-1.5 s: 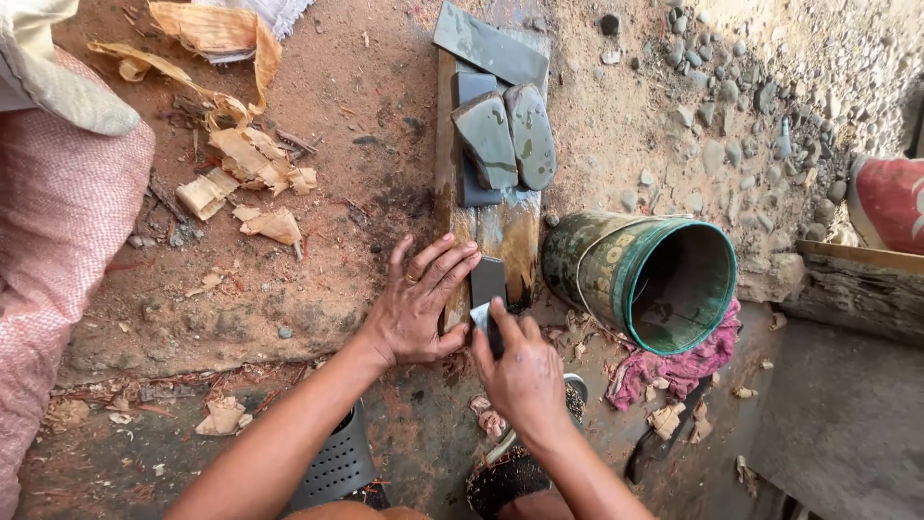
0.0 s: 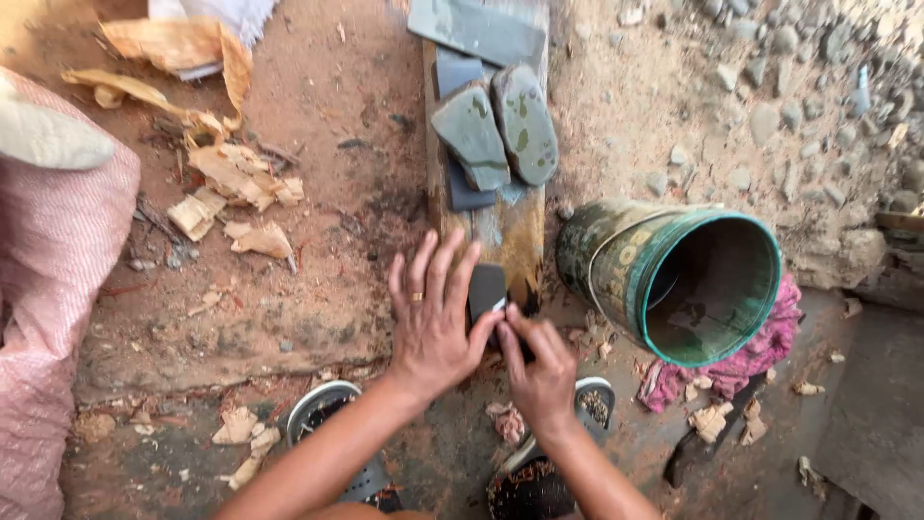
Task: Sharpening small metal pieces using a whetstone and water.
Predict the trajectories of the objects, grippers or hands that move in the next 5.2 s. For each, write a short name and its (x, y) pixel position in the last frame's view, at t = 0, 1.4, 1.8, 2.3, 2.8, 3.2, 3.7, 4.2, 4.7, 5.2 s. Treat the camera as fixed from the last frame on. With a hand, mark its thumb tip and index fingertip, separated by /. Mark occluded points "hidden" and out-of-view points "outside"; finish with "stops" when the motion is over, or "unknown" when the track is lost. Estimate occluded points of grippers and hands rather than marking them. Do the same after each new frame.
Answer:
small flat metal blade: (508, 324) (524, 340) (506, 318) (501, 332) (502, 302) (498, 306) (500, 328) (499, 328) (502, 308) (502, 342)
left hand: (503, 299)/(468, 230) (486, 327)/(484, 299) (473, 331)/(485, 314) (469, 320)/(484, 303) stops
right hand: (505, 315)/(513, 300) (515, 349)/(520, 321) (488, 339)/(506, 309) stops

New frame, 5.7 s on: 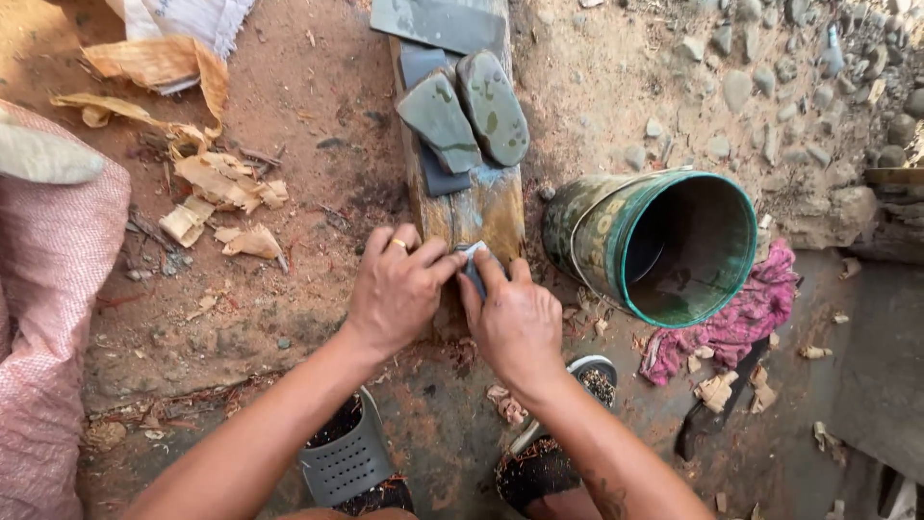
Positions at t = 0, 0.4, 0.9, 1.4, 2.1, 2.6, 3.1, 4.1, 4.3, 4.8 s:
small flat metal blade: (474, 269) (477, 305) (482, 273) (479, 322) (478, 296) (475, 297) (445, 324) (622, 299) (673, 258) (680, 271)
left hand: (444, 288)/(461, 275) (449, 299)/(459, 285) (451, 295)/(465, 282) (450, 302)/(463, 292) (449, 309)/(461, 291) (444, 296)/(461, 282) (433, 327)/(425, 271) (460, 310)/(465, 290) (495, 319)/(499, 300) (436, 277)/(478, 257)
right hand: (465, 303)/(481, 274) (465, 312)/(481, 280) (469, 311)/(486, 283) (470, 319)/(487, 291) (467, 318)/(483, 290) (466, 307)/(481, 277) (450, 334)/(451, 291) (617, 312)/(607, 263) (657, 253)/(663, 251) (660, 278)/(639, 289)

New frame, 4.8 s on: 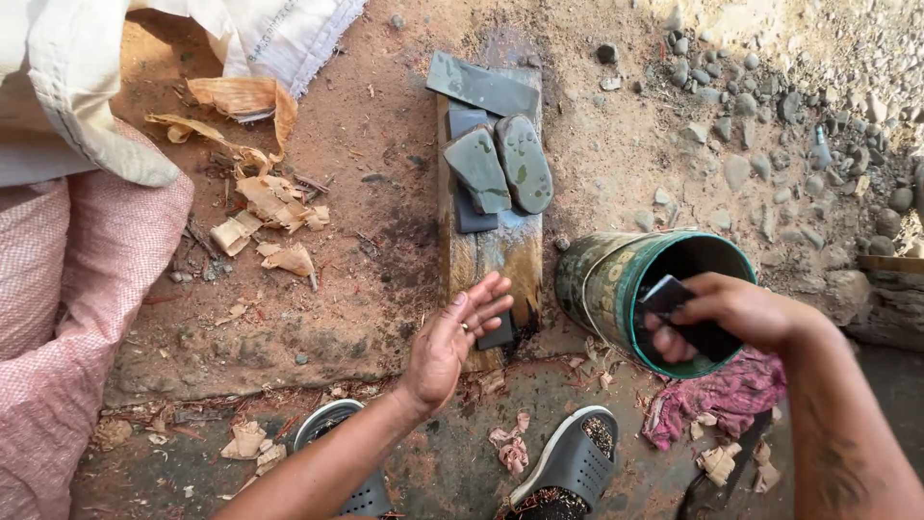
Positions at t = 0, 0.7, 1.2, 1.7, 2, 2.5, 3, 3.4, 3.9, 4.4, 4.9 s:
small flat metal blade: (684, 313) (491, 345) (488, 357) (489, 300) (492, 301) (493, 332) (494, 296) (493, 317) (493, 324) (493, 322) (495, 316)
left hand: (465, 297)/(502, 284) (471, 335)/(464, 327) (458, 339)/(480, 331) (456, 328)/(481, 316) (460, 334)/(483, 311) (459, 335)/(485, 311) (458, 333)/(484, 314) (458, 346)/(481, 324) (457, 342)/(484, 309) (462, 353)/(482, 310) (457, 355)/(484, 317)
right hand: (666, 319)/(646, 328) (486, 367)/(504, 319) (482, 349)/(501, 311) (482, 333)/(501, 296) (485, 330)/(505, 295) (489, 329)/(511, 296) (486, 327)/(505, 291) (486, 336)/(502, 299) stops

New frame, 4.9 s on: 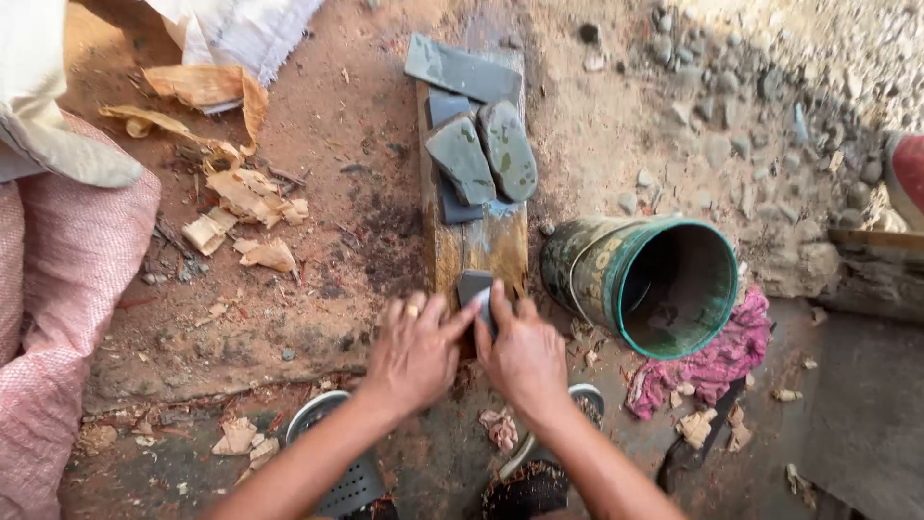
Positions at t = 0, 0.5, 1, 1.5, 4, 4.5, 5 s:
small flat metal blade: (484, 309) (489, 346) (486, 302) (489, 339) hidden hidden (465, 344)

